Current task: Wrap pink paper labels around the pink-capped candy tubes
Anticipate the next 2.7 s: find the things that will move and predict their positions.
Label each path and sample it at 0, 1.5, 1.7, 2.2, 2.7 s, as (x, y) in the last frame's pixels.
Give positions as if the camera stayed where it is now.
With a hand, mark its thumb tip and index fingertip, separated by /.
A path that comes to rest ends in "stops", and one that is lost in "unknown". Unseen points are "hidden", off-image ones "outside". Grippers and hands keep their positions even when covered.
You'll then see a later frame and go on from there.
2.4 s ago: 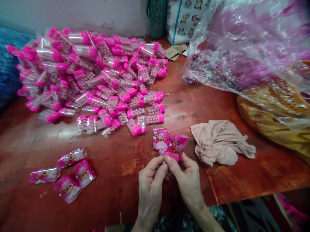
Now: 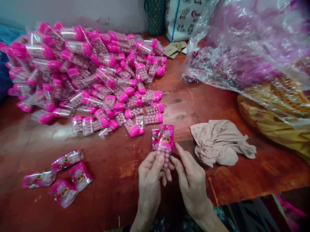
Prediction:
pink printed label sleeve: (166, 138) (164, 139) (162, 137) (178, 142) (172, 122)
clear tube of pink candies: (164, 155) (160, 154) (158, 153) (169, 157) (166, 140)
left hand: (164, 156)/(168, 158) (161, 156)/(163, 159) (160, 155)/(162, 157) (170, 159)/(173, 163) (164, 143)/(169, 148)
right hand: (176, 159)/(171, 146) (166, 159)/(162, 160) (169, 157)/(163, 154) (166, 152)/(163, 156) (166, 135)/(156, 139)

